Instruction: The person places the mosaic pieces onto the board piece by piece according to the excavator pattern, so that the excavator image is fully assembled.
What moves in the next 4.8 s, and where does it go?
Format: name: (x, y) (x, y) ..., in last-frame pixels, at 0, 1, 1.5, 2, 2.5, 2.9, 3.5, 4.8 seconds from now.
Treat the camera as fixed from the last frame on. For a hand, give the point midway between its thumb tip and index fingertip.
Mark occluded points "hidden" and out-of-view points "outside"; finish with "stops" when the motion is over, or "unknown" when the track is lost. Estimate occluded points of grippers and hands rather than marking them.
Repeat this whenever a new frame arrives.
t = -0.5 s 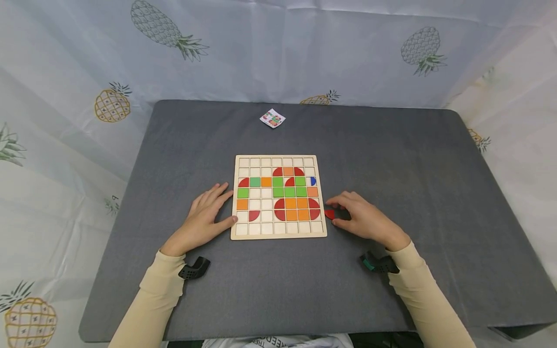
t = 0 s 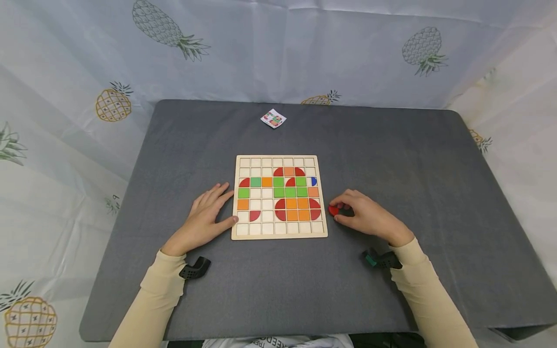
red quarter-circle mosaic piece: (334, 210) (289, 182) (260, 188) (247, 202) (243, 213) stops
right hand: (335, 214) (287, 187) (258, 192) (245, 205) (238, 216) (235, 220) (235, 217) (273, 175)

